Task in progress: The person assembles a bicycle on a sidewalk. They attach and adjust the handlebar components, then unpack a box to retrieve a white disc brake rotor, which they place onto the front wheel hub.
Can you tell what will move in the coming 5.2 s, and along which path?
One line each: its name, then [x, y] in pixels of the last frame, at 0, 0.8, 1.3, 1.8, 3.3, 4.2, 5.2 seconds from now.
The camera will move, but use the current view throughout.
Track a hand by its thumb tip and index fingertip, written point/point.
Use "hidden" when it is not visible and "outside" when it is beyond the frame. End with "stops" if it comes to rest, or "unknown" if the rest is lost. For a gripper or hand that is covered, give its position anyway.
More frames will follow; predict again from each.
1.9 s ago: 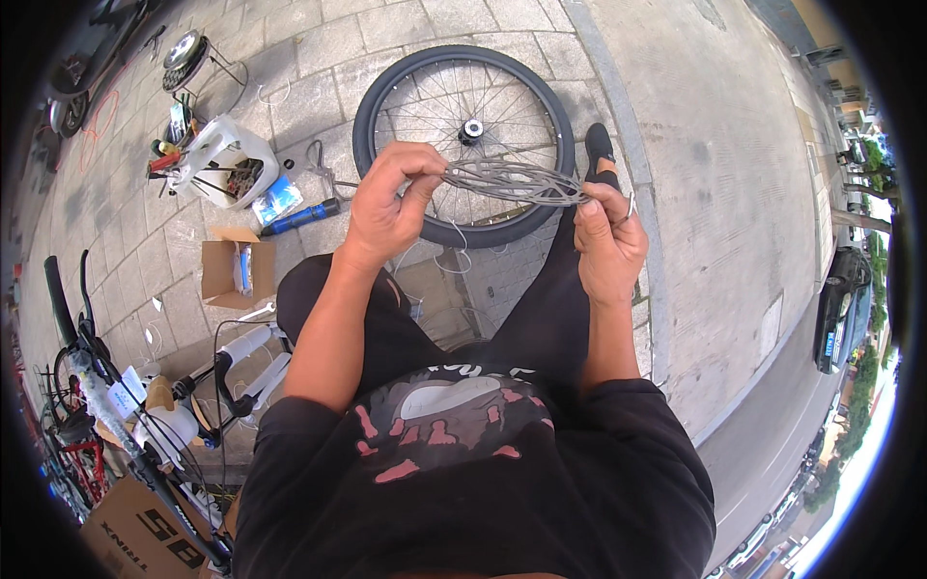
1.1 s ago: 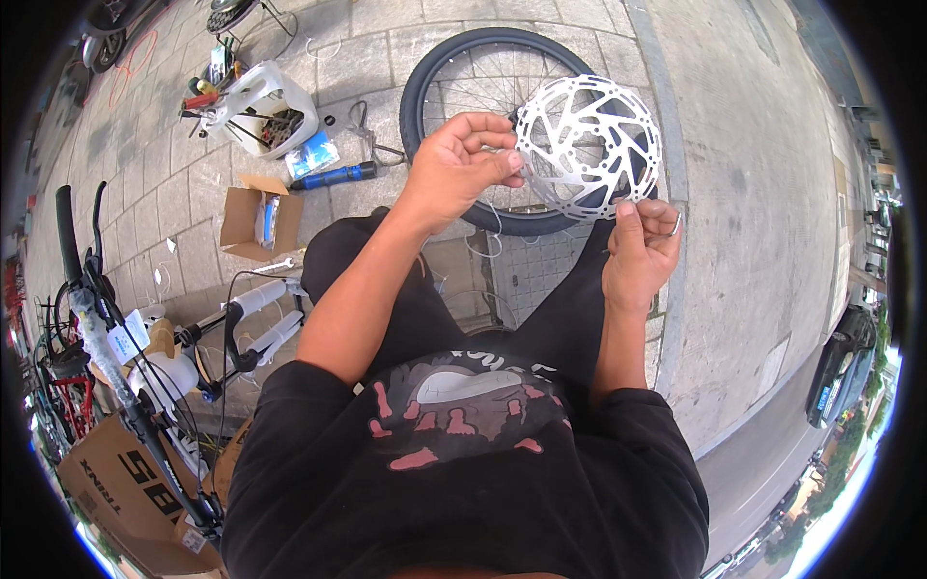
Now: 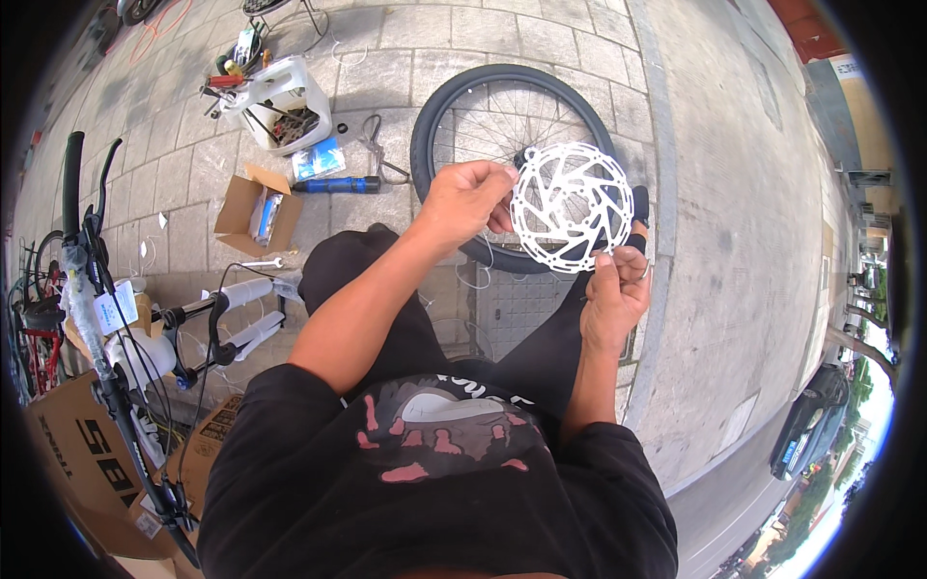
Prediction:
white disc brake rotor: [572, 207] [543, 159] [532, 157] stops
thin white tie: [479, 263] [473, 219] [479, 206] [480, 202] [479, 202] [450, 222] hidden
small metal hex key: [647, 269] hidden hidden hidden [548, 195] hidden [623, 281]
left hand: [514, 172]/[516, 188] [525, 258]/[521, 242] [527, 261]/[527, 241] [525, 255]/[524, 236] [526, 257]/[528, 238] [537, 251]/[537, 232] [313, 241]/[311, 239]
right hand: [601, 255]/[613, 248] [558, 185]/[551, 188] [537, 188]/[533, 193] [533, 189]/[528, 195] [536, 188]/[534, 195] [493, 245]/[497, 250] [613, 282]/[620, 290]

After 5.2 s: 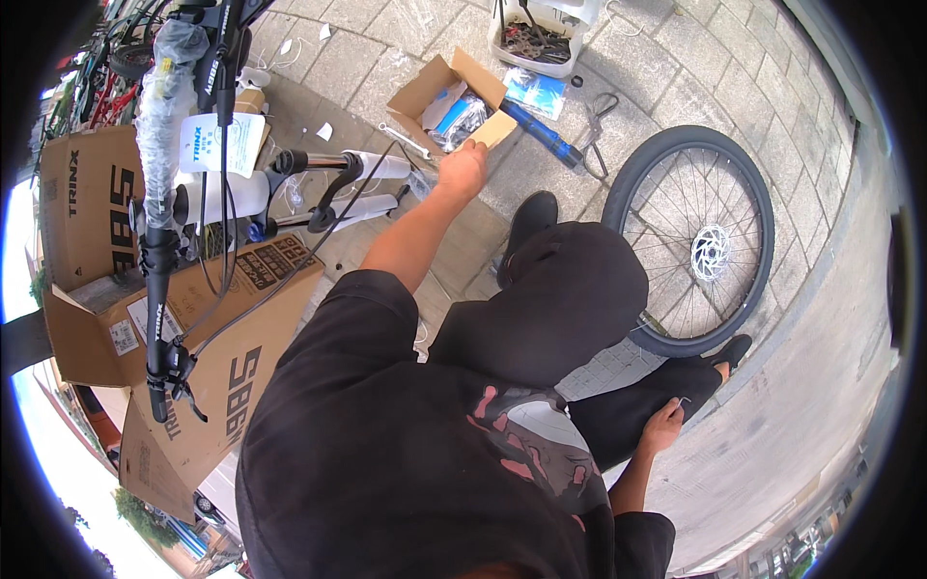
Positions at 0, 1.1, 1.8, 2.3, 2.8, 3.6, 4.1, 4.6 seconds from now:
small cardboard box: [450, 107] [480, 152] stops
bagged black pedals: [466, 123] [466, 123] [499, 159] [497, 149] [485, 147] [472, 154] [478, 149] [423, 93]
blue and white booklet: [450, 113] [455, 135] [462, 145] [454, 148] stops
left hand: [477, 159]/[475, 155] [498, 176]/[459, 135] [491, 179]/[476, 156] [494, 164]/[480, 158] [487, 180]/[479, 181] [491, 158]/[453, 160] [493, 152]/[458, 144] [425, 88]/[397, 83]

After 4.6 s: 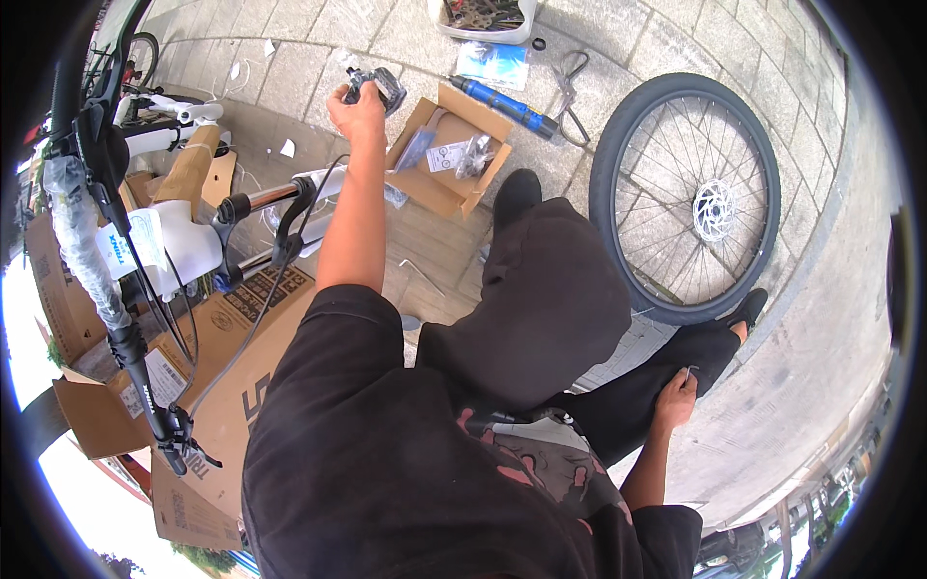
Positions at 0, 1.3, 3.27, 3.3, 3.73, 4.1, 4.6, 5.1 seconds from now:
bagged black pedals: [374, 90] [361, 12] stops
clear bag of small parts: [475, 156] [471, 153] [475, 282] [475, 282] [479, 287] [474, 290] [471, 276] [486, 265]
small metal hex key: [690, 371] [687, 367] [500, 252] [498, 249] [500, 250] [495, 246] [499, 264] hidden
left hand: [374, 84]/[345, 85] [450, 139]/[429, 133] [502, 285]/[497, 240] [503, 284]/[499, 243] [503, 282]/[501, 258] [495, 277]/[490, 257] [498, 265]/[490, 240] [507, 243]/[504, 228]
right hand: [684, 368]/[686, 372] [682, 366]/[683, 369] [491, 282]/[504, 276] [491, 280]/[503, 275] [488, 275]/[499, 279] [482, 274]/[495, 280] [484, 283]/[501, 291] [491, 280]/[507, 275]

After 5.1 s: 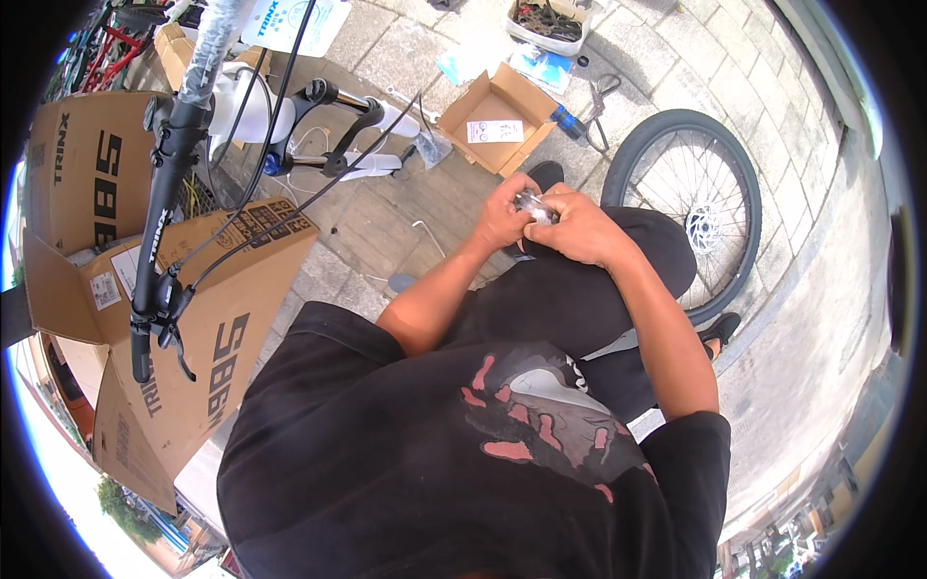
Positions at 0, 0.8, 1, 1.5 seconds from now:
clear bag of small parts: [535, 208] [548, 213] [553, 209] [576, 195]
left hand: [535, 210]/[534, 198] [554, 215]/[564, 198] [567, 217]/[569, 203] [584, 227]/[584, 200]
right hand: [530, 228]/[541, 230] [543, 231]/[546, 237] [545, 217]/[560, 225] [562, 194]/[575, 215]

